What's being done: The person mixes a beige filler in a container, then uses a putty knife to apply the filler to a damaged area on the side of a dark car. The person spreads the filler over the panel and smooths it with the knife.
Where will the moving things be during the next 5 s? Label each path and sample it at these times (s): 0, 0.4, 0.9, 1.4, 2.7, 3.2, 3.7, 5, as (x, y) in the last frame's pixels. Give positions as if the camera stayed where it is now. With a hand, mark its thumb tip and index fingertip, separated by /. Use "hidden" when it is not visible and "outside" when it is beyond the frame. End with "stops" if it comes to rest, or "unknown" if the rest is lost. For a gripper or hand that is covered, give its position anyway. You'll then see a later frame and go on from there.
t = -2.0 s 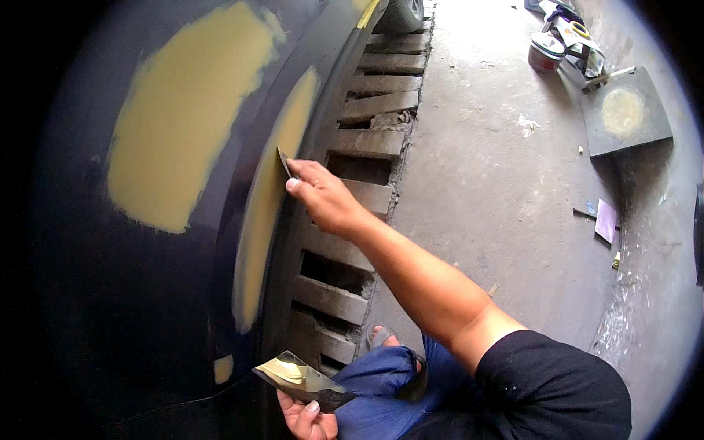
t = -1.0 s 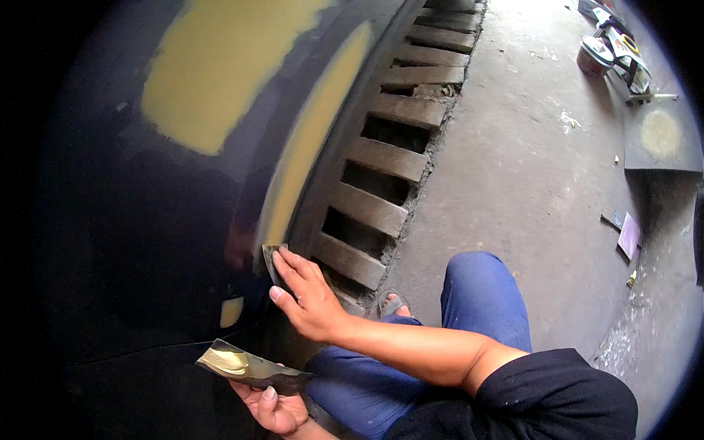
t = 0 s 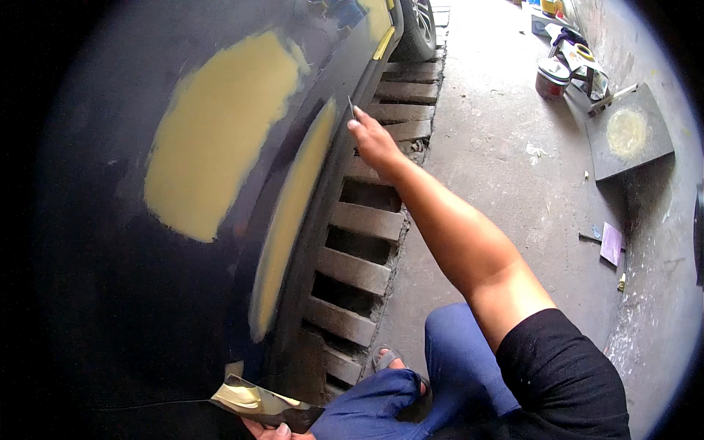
small metal putty spreader: (352, 109) (320, 124) (277, 255) (260, 336) (357, 86) (293, 204) (258, 337) (557, 247)
wide metal blade with beige filler: (264, 405) (262, 411) (257, 414) (246, 422) (252, 422) (250, 419) (246, 424) (461, 297)
left hand: (284, 431)/(243, 395) (283, 433)/(243, 399) outside/(234, 407) outside/(228, 417) outside/(232, 413) outside/(228, 409) outside/(223, 416) (475, 365)/(408, 268)
right hand: (349, 125)/(352, 112) (324, 137)/(328, 119) (276, 285)/(281, 248) (263, 367)/(259, 331) (353, 94)/(357, 86) (294, 230)/(298, 201) (265, 369)/(257, 336) (570, 255)/(540, 229)

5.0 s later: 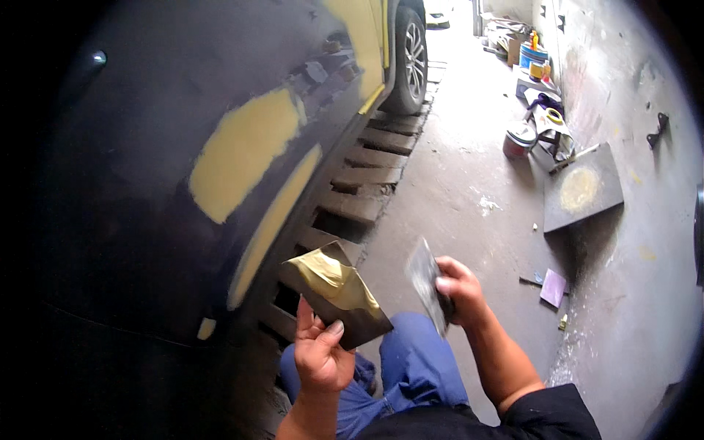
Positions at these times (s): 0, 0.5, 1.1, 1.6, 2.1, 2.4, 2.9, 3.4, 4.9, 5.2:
small metal putty spreader: (427, 284) (395, 229) (448, 15) (513, 53) (462, 45) (433, 29) (428, 28) (411, 13) (393, 10) outside
wide metal blade with beige filler: (339, 295) (377, 211) (411, 77) (464, 42) (418, 43) (407, 45) (391, 34) (371, 40) outside outside
left hand: (341, 327)/(318, 278) (358, 246)/(359, 212) (406, 75)/(414, 66) (461, 43)/(451, 37) (420, 44)/(408, 39) (415, 48)/(403, 43) (394, 37)/(385, 25) (374, 42)/(357, 30) outside outside
right hand: (432, 290)/(420, 271) (400, 216)/(396, 201) (487, 36)/(454, 4) (518, 56)/(513, 54) (465, 48)/(463, 45) (439, 34)/(436, 25) (439, 26)/(431, 29) (423, 10)/(412, 16) (398, 5)/(386, 16) outside/(382, 2)

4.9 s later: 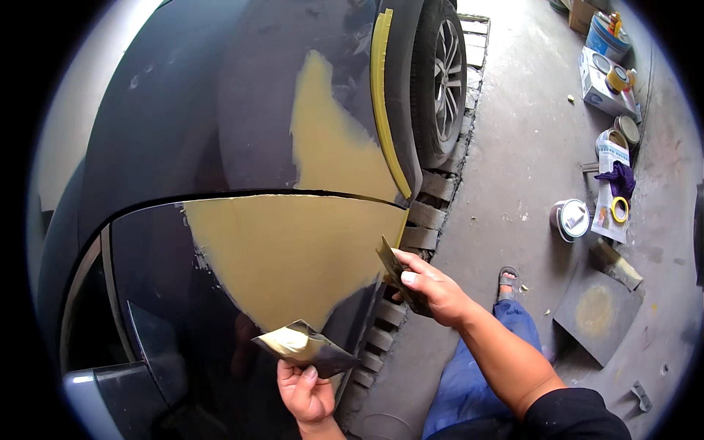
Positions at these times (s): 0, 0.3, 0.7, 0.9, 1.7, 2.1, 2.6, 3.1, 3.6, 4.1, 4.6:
small metal putty spreader: (397, 273) (373, 255) (380, 266) (385, 246) (277, 211) (304, 229) (359, 230) (393, 247) (385, 251) (293, 262) (290, 266)
wide metal blade with beige filler: (306, 348) (281, 356) (288, 361) (308, 359) (292, 362) (287, 356) (309, 349) (368, 291) (347, 298) (322, 324) (325, 326)
left hand: (315, 374)/(296, 344) (288, 379)/(265, 352) (294, 383)/(275, 358) (310, 381)/(295, 359) (308, 372)/(274, 361) (304, 366)/(276, 361) (327, 359)/(302, 356) (380, 307)/(362, 294) (372, 314)/(357, 307) (337, 331)/(319, 326) (340, 332)/(321, 328)
right hand: (406, 276)/(388, 253) (387, 278)/(374, 244) (390, 283)/(376, 252) (395, 276)/(384, 236) (326, 224)/(274, 222) (339, 236)/(301, 225) (377, 243)/(353, 231) (412, 262)/(391, 254) (410, 259)/(387, 254) (332, 257)/(293, 267) (329, 260)/(291, 266)

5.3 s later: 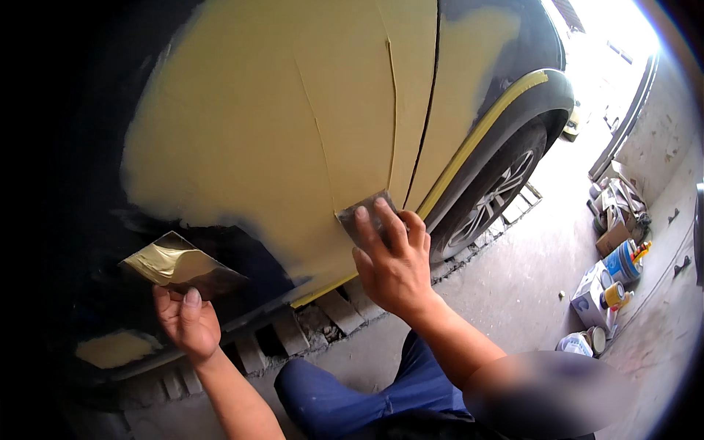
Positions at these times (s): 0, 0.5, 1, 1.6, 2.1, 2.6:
small metal putty spreader: (366, 220) (363, 262) (365, 277) (370, 253) (309, 35) (345, 256)
wide metal blade with beige filler: (183, 267) (180, 268) (185, 262) (238, 308) (176, 288) (187, 305)
left hand: (191, 296)/(172, 261) (185, 296)/(171, 262) (194, 295)/(179, 260) (271, 360)/(250, 319) (207, 329)/(185, 298) (198, 333)/(178, 299)
right hand: (363, 254)/(360, 214) (357, 285)/(356, 257) (366, 300)/(364, 273) (386, 287)/(375, 251) (337, 100)/(323, 23) (342, 283)/(341, 250)

